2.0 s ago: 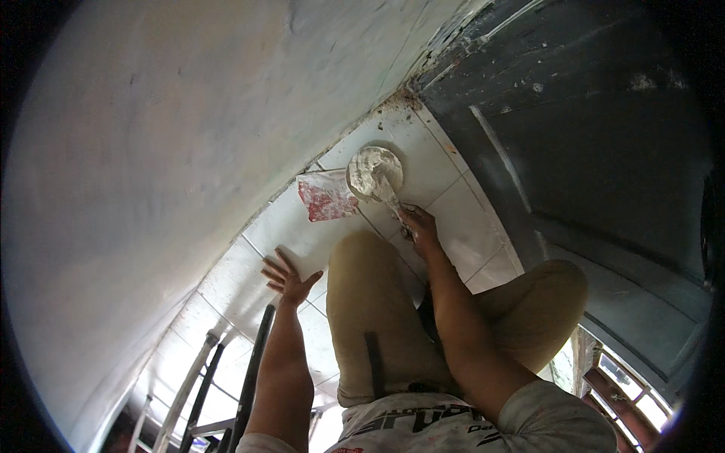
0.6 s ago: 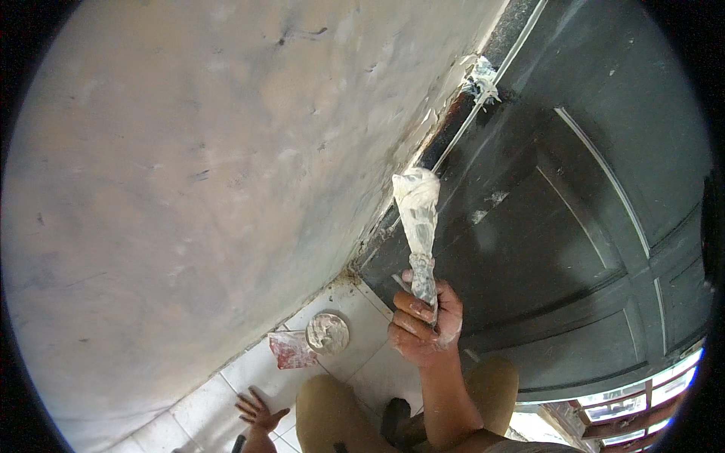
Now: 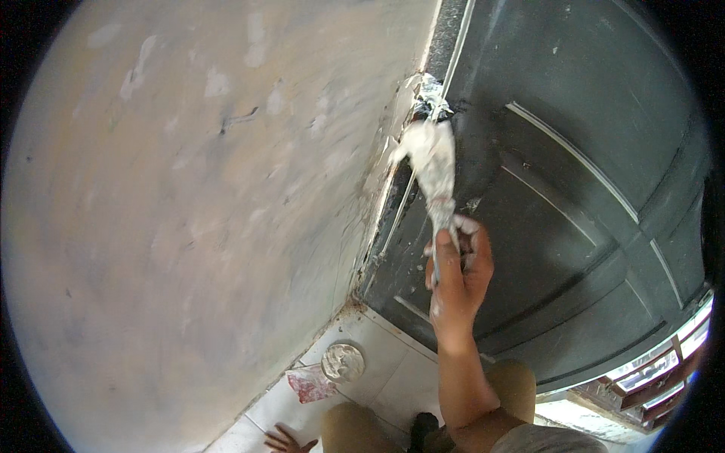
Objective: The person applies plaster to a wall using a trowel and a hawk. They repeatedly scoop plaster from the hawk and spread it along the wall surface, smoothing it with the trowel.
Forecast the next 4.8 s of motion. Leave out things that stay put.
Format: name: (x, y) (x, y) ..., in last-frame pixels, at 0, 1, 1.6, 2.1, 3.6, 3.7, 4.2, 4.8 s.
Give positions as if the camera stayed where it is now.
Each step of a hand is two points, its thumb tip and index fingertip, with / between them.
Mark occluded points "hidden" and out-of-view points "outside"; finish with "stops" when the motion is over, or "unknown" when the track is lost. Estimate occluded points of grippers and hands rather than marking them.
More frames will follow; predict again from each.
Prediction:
plaster-covered putty knife: (437, 190) (409, 140) (422, 172) (404, 151) (422, 141) (414, 130) (414, 152) (396, 181)
right hand: (443, 234)/(445, 227) (391, 179)/(409, 170) (409, 210)/(425, 194) (393, 191)/(408, 169) (405, 177)/(429, 154) (401, 163)/(422, 140) (400, 189)/(420, 166) (391, 216)/(401, 196)

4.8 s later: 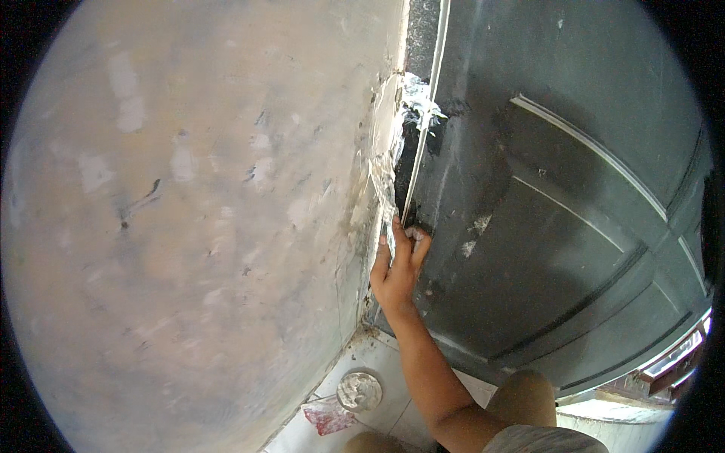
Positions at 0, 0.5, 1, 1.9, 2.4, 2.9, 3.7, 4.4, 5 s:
plaster-covered putty knife: (386, 204) (390, 188) (375, 237) (393, 241) (398, 229) (392, 187) (410, 224) (511, 141) (435, 142)
right hand: (385, 243)/(394, 220) (386, 228)/(401, 201) (367, 269)/(381, 246) (385, 276)/(400, 254) (393, 268)/(405, 247) (388, 228)/(399, 198) (433, 258)/(417, 237) (474, 211)/(517, 169) (412, 194)/(441, 165)

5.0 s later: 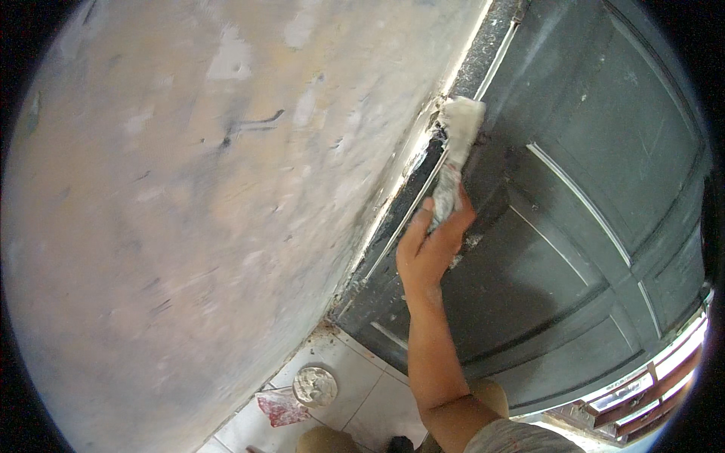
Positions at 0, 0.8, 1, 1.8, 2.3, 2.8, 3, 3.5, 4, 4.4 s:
plaster-covered putty knife: (453, 164) (437, 163) (436, 160) (472, 147) (480, 132) (420, 160) (426, 174) (449, 167) (435, 158) (437, 156)
right hand: (425, 203)/(453, 185) (418, 203)/(439, 181) (418, 204)/(441, 180) (498, 174)/(499, 158) (467, 174)/(487, 153) (393, 190)/(419, 175) (397, 210)/(423, 197) (412, 194)/(447, 181) (407, 193)/(435, 175) (414, 196)/(439, 175)

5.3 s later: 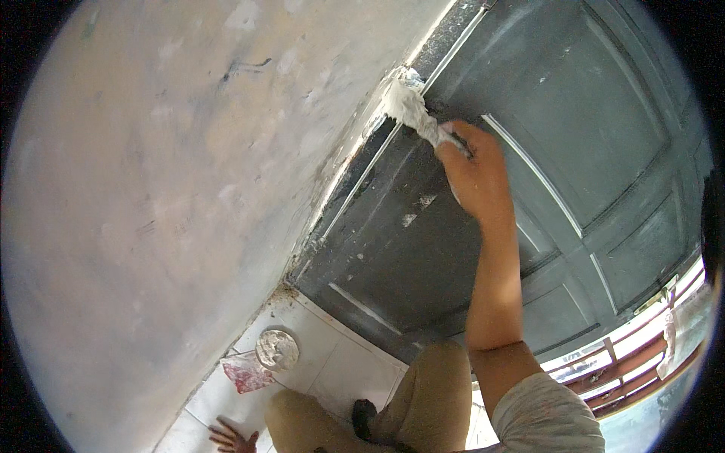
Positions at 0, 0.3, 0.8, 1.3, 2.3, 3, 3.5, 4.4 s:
plaster-covered putty knife: (424, 121) (422, 109) (419, 106) (437, 119) (416, 98) (413, 114) (408, 101) (443, 135)
right hand: (445, 146)/(451, 129) (442, 126)/(448, 115) (437, 121)/(446, 114) (461, 134)/(463, 128) (416, 117)/(425, 124) (421, 134)/(430, 141) (397, 122)/(406, 132) (447, 163)/(453, 151)

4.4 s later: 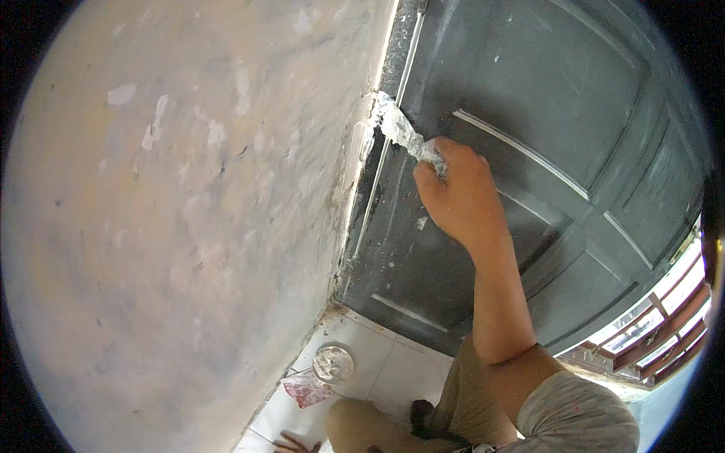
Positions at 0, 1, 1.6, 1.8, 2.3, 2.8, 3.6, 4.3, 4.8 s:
plaster-covered putty knife: (412, 140) (384, 133) (374, 177) (407, 147) (385, 121) (361, 123) (379, 151) (391, 148) (360, 151)
right hand: (420, 164)/(428, 151) (384, 154)/(397, 154) (386, 203)/(394, 195) (415, 169)/(421, 159) (392, 137)/(405, 134) (353, 158)/(368, 161) (385, 172)/(397, 172) (397, 173)/(405, 164) (363, 184)/(373, 172)

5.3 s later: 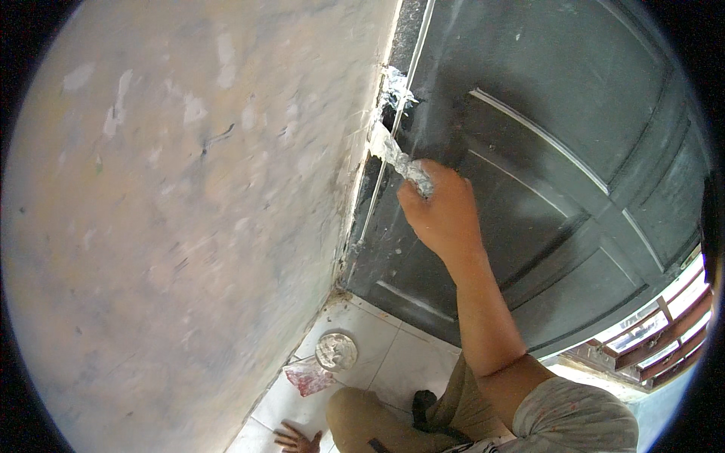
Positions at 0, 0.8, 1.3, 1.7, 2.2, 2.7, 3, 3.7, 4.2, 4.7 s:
plaster-covered putty knife: (400, 161) (374, 185) (389, 170) (388, 173) (380, 181) (395, 176) (374, 195) (395, 150) (388, 167) (412, 132)
right hand: (409, 184)/(419, 170) (393, 212)/(399, 197) (394, 192)/(405, 177) (393, 194)/(403, 177) (386, 205)/(392, 189) (406, 198)/(411, 184) (386, 219)/(391, 204) (410, 171)/(414, 159) (405, 195)/(408, 176) (426, 152)/(432, 138)

